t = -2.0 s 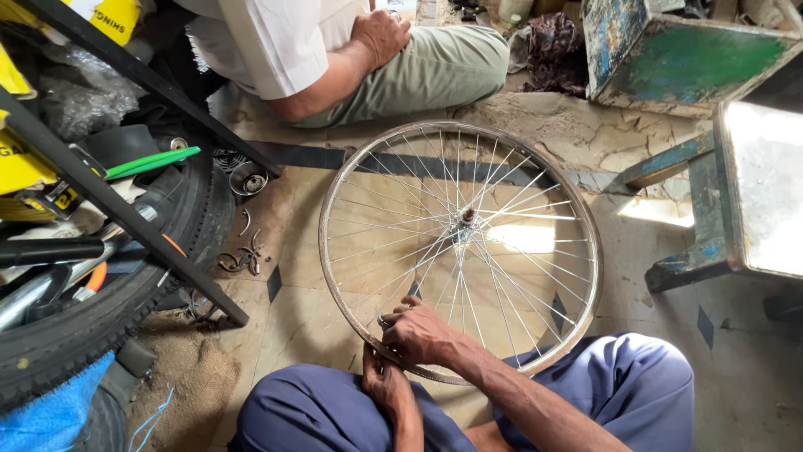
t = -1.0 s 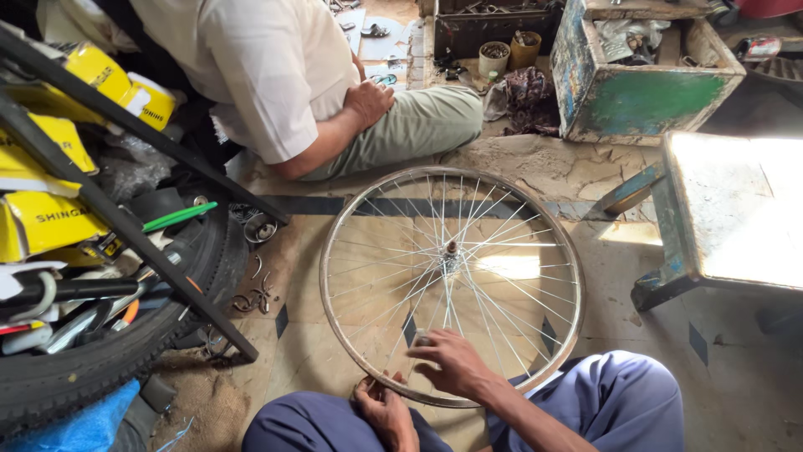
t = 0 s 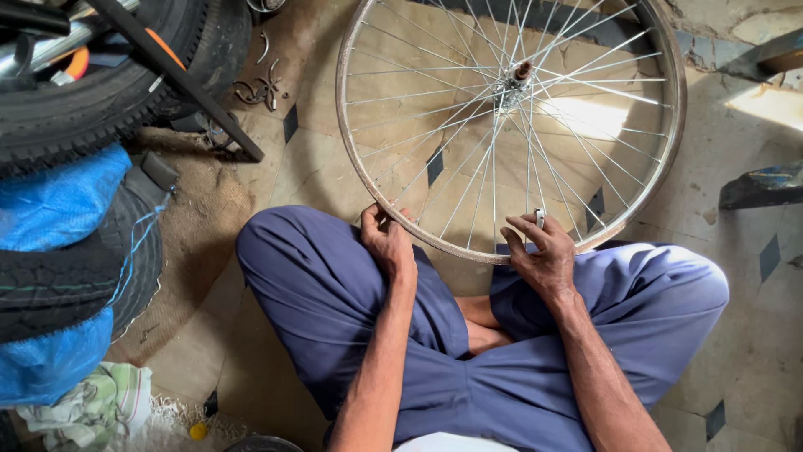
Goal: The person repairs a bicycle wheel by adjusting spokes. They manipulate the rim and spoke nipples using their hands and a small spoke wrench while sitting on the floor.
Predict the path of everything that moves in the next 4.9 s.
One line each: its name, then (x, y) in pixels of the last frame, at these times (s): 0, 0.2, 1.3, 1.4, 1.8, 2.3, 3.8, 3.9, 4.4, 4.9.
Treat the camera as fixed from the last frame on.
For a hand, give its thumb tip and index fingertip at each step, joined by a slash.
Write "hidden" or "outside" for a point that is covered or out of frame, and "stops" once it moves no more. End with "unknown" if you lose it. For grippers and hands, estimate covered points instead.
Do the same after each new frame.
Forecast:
spoked metal bicycle wheel: (512, 93) (510, 85) (529, 104) (529, 105) (529, 105) (535, 105) (534, 105) (543, 104) (539, 104) (533, 106)
small ring-shaped metal spoke wrench: (540, 218) (525, 203) (412, 177) stops
left hand: (394, 209)/(389, 204) (384, 208)/(383, 201) (405, 208)/(404, 206) (405, 208)/(404, 205) (406, 208)/(405, 206) (406, 205)/(403, 204) (410, 209)/(401, 208) (410, 209)/(401, 209) (410, 208)/(399, 208) (410, 199)/(397, 200)
right hand: (506, 230)/(511, 214) (495, 218)/(489, 208) (417, 209)/(420, 207) stops

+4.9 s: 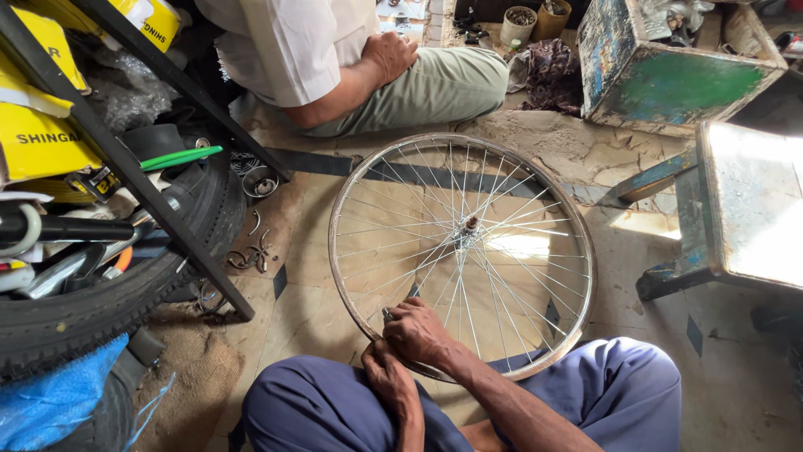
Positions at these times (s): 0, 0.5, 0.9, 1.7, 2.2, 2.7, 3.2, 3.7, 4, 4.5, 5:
spoked metal bicycle wheel: (464, 242) (443, 237) (444, 233) (438, 236) (439, 237) (433, 236) (444, 234) (457, 244) (461, 245) (463, 248) (457, 235)
small ring-shaped metal spoke wrench: (388, 314) (449, 295) (440, 304) (418, 324) (400, 316) (372, 313) (379, 316) (381, 332) (379, 329) (376, 332) (376, 322)
left hand: (384, 335)/(371, 339) (372, 340)/(367, 339) (368, 338)/(365, 335) (355, 339)/(367, 339) (355, 341)/(367, 339) (358, 339)/(368, 342) (365, 333)/(372, 337) (367, 339)/(373, 340) (367, 336)/(370, 338) (364, 329)/(368, 331) (369, 335)/(373, 336)
right hand: (391, 342)/(394, 338) (427, 319)/(424, 302) (442, 321)/(423, 289) (433, 313)/(407, 311) (406, 315)/(390, 308) (367, 310)/(366, 305) (374, 311)/(376, 311) (383, 333)/(372, 327) (387, 337)/(381, 321) (389, 342)/(379, 329) (385, 333)/(371, 320)

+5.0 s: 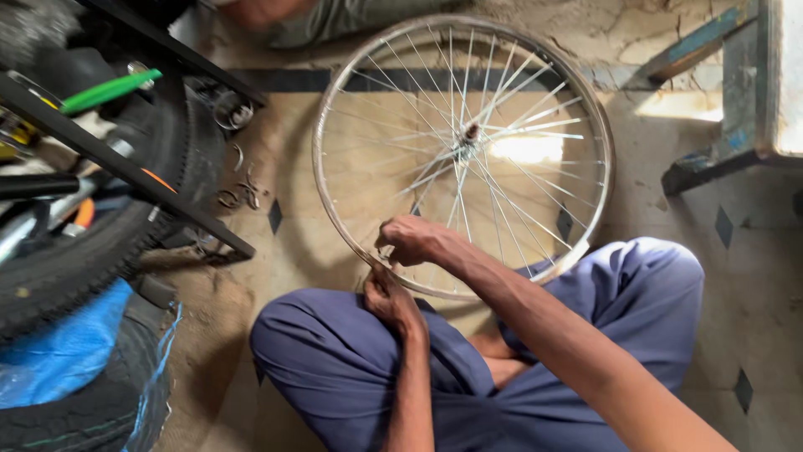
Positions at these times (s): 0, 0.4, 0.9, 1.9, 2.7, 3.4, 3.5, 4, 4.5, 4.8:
right hand: (395, 262)/(379, 250) (387, 249)/(381, 240) (392, 253)/(384, 248) (387, 248)/(382, 240) (397, 253)/(397, 251) (401, 256)/(385, 248) (400, 255)/(389, 250) (393, 250)/(403, 245) (400, 256)/(401, 254) (397, 256)/(396, 242)

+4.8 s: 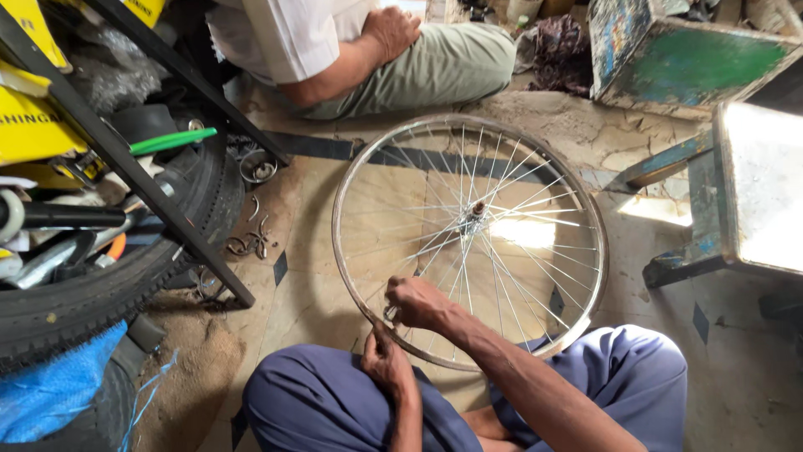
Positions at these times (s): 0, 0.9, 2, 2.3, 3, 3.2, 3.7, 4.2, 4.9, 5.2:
spoked metal bicycle wheel: (469, 230) (462, 225) (454, 230) (454, 228) (454, 226) (452, 223) (467, 224) stops
small ring-shaped metal spoke wrench: (391, 313) (388, 320) (380, 283) (365, 294) (370, 275) (388, 273) (377, 302) (383, 293) (382, 306) (384, 306)
left hand: (379, 325)/(387, 324) (378, 323)/(384, 320) (373, 320)/(362, 319) (375, 321)/(367, 319) (384, 323)/(361, 318) (383, 324)/(359, 314) (388, 322)/(368, 311) stops
right hand: (395, 317)/(395, 303) (387, 318)/(389, 312) (384, 290)/(375, 289) (360, 289)/(360, 292) (383, 277)/(371, 273) (398, 278)/(394, 278) (384, 313)/(383, 296) (390, 303)/(390, 295) (390, 304)/(392, 299) (387, 322)/(381, 305)

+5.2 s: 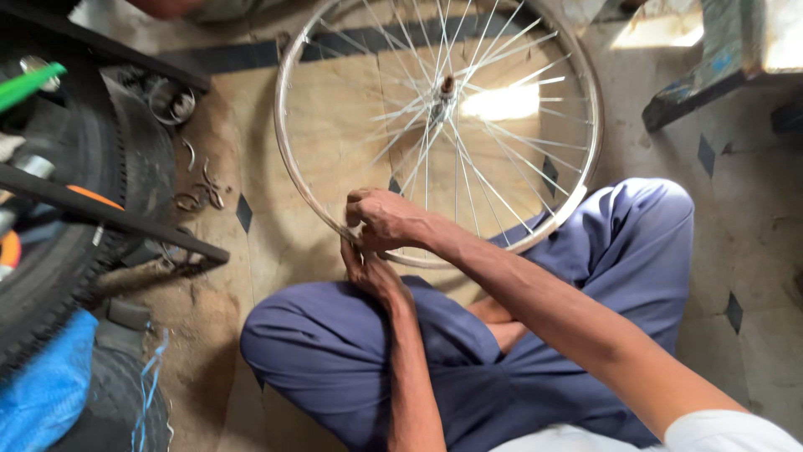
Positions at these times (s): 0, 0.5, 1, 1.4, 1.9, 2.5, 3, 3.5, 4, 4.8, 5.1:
spoked metal bicycle wheel: (439, 113) (442, 119) (446, 124) (446, 122) (453, 129) (452, 127) (454, 127) (436, 128) (441, 116) (439, 110) (438, 109)
right hand: (363, 242)/(353, 226) (361, 229)/(357, 223) (368, 219)/(370, 214) (363, 236)/(349, 210) (361, 233)/(362, 224) (366, 229)/(354, 211) (372, 232)/(365, 220) (358, 224)/(351, 215) (358, 224)/(358, 216) (371, 224)/(364, 212) (363, 218)/(358, 206)

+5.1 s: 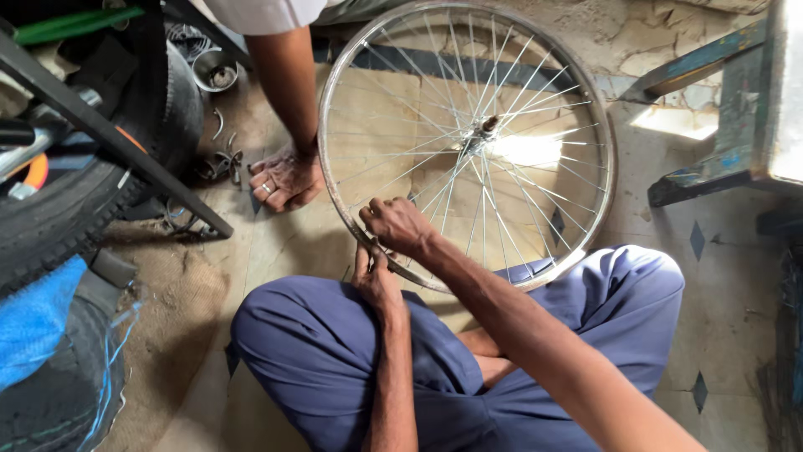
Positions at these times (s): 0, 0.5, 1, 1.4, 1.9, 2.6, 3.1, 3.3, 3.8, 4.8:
spoked metal bicycle wheel: (469, 143) (468, 143) (466, 146) (466, 142) (462, 148) (458, 150) (468, 161) (474, 156) (474, 155) (451, 154)
small ring-shaped metal spoke wrench: (371, 235) (369, 231) (366, 226) (369, 223) (363, 225) (377, 228) (375, 237) (373, 224) (370, 226) (388, 216)
left hand: (378, 248)/(368, 234) (375, 246)/(364, 232) (369, 243)/(360, 232) (373, 243)/(366, 230) (367, 246)/(360, 233) (367, 243)/(356, 232) (374, 250)/(362, 237) (375, 250)/(363, 236) (375, 252)/(362, 233) (356, 244)/(356, 239)
right hand: (373, 227)/(372, 215) (368, 221)/(374, 218) (372, 234)/(371, 220) (373, 239)/(371, 230) (373, 234)/(369, 228) (373, 232)/(368, 211) (364, 226)/(368, 229) (370, 236)/(366, 221) (380, 229)/(372, 223) (395, 223)/(393, 220)

